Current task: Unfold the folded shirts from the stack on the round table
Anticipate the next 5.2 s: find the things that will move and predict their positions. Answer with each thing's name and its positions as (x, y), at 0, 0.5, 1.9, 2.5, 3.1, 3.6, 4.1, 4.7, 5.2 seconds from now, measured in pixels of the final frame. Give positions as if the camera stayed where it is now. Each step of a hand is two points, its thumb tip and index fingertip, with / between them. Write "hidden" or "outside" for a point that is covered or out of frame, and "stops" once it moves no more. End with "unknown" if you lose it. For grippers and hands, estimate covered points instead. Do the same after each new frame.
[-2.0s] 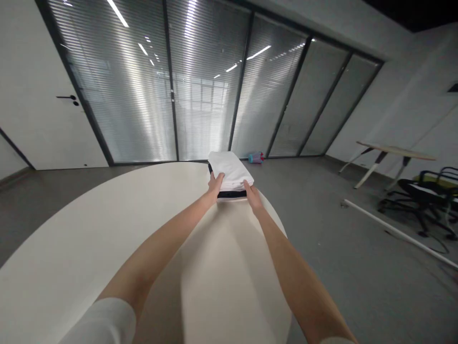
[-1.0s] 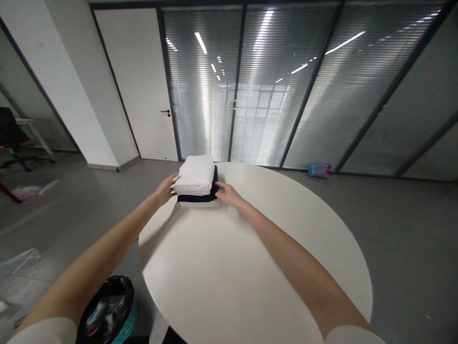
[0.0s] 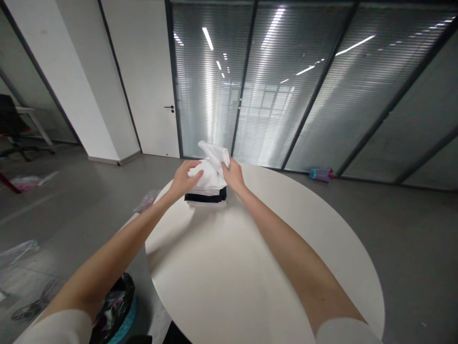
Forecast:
white shirt: (214, 160) (205, 169) (271, 218) (269, 223) (241, 248) (246, 249) (257, 271) (250, 284) (246, 282)
left hand: (204, 171)/(201, 165) (197, 175)/(197, 179) (247, 239)/(251, 237) (257, 224)/(265, 227) unknown
right hand: (221, 164)/(219, 156) (203, 187)/(205, 167) (328, 215)/(336, 210) (291, 230)/(285, 223) (362, 227)/(359, 222) (265, 240)/(260, 233) (350, 335)/(333, 319) (291, 260)/(280, 244) (288, 248)/(279, 242)

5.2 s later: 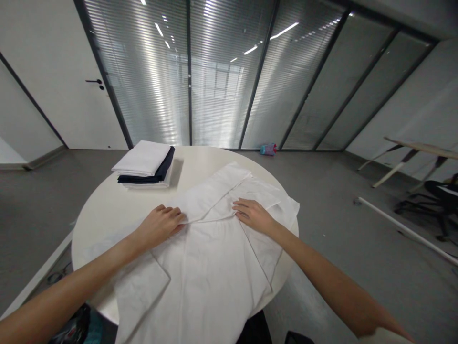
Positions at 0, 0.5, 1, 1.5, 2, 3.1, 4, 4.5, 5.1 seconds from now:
white shirt: (204, 253) (192, 238) (195, 243) (201, 243) (208, 249) (206, 246) (219, 233) (199, 252) (203, 254)
left hand: (181, 223)/(182, 223) (138, 183)/(139, 177) (179, 230)/(190, 216) (164, 202)/(172, 199) (210, 245)/(204, 233) (228, 285)/(230, 238) unknown
right hand: (237, 214)/(231, 211) (236, 213)/(231, 210) (245, 209)/(236, 204) (258, 196)/(252, 196) (270, 170)/(251, 169) (209, 167)/(207, 155) (278, 145)/(276, 134) (280, 179)/(276, 171) (229, 200)/(224, 192)

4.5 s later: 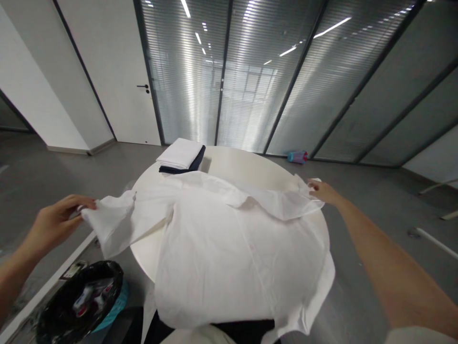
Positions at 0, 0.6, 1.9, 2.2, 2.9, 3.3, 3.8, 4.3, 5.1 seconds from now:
white shirt: (225, 244) (226, 248) hidden (252, 197) (265, 225) stops
white shirt: (180, 153) (180, 153) (180, 153) (197, 161) (239, 182) (247, 185) (245, 186) (254, 190) (255, 188)
left hand: (93, 212)/(94, 209) (177, 195)/(175, 181) (169, 161)/(165, 158) unknown
right hand: (312, 190)/(308, 180) (254, 202)/(249, 194) unknown

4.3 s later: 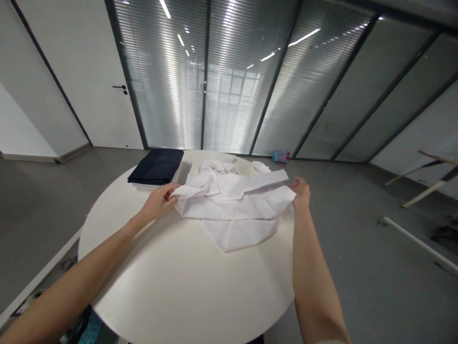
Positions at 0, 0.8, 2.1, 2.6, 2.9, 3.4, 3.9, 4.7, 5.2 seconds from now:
white shirt: (233, 196) (232, 193) (227, 196) (223, 209) (212, 220) (239, 194) (220, 203) (238, 254) (238, 254)
navy shirt: (157, 166) (157, 166) (157, 166) (157, 166) (157, 166) (157, 166) (155, 166) (201, 161) (202, 200)
left hand: (177, 197)/(179, 190) (178, 197)/(183, 191) (182, 212)/(187, 208) (181, 220)/(179, 232) (198, 239)/(203, 235) (199, 238)/(205, 236) (164, 185)/(163, 166) (154, 154)/(157, 152) (208, 225)/(206, 200)
right hand: (287, 183)/(289, 176) (239, 194)/(235, 190) (240, 192)/(245, 176) (244, 185)/(261, 165) (242, 181)/(259, 159) (278, 103)/(316, 52) (236, 175)/(236, 168) (208, 170)/(212, 159) (208, 190)/(205, 195)

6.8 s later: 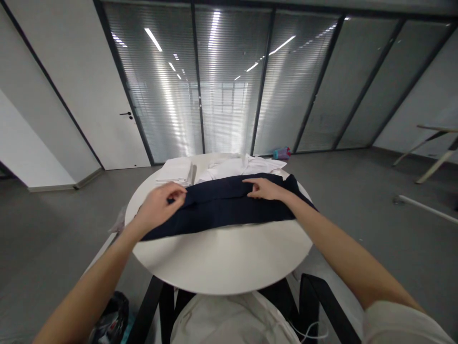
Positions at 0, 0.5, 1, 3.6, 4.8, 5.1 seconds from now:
navy shirt: (223, 204) (224, 191) (220, 218) (253, 168) stops
white shirt: (175, 171) (175, 171) (175, 171) (177, 169) (219, 213) (223, 210)
left hand: (182, 197)/(185, 196) (214, 207)/(218, 195) (216, 280)/(223, 285) (182, 182)/(181, 175) (186, 204)/(189, 197) (208, 236)/(215, 223)
right hand: (250, 193)/(244, 185) (230, 163)/(233, 149) (227, 168)/(231, 152) (242, 175)/(244, 163) (239, 194)/(240, 191) (240, 194)/(241, 193)

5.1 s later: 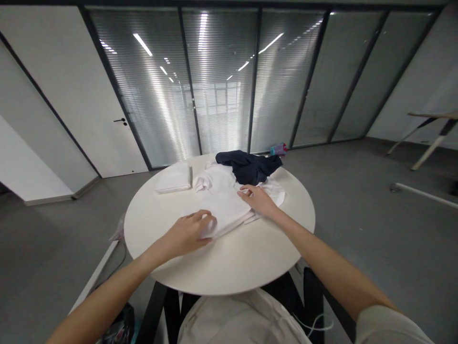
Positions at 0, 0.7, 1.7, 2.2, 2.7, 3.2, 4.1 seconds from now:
white shirt: (222, 210) (209, 236) (227, 227) (220, 232) (221, 254) (225, 258) (225, 257)
left hand: (208, 237)/(215, 223) (161, 216)/(158, 207) (144, 223)/(144, 216) (205, 240)/(208, 238) (198, 269)/(206, 260) (203, 256)/(210, 256) (184, 229)/(187, 233)
right hand: (238, 193)/(239, 191) (234, 211)/(233, 206) (276, 163)/(275, 166) (241, 209)/(238, 208) (231, 227)/(229, 224) (241, 203)/(240, 205) (225, 193)/(220, 186)

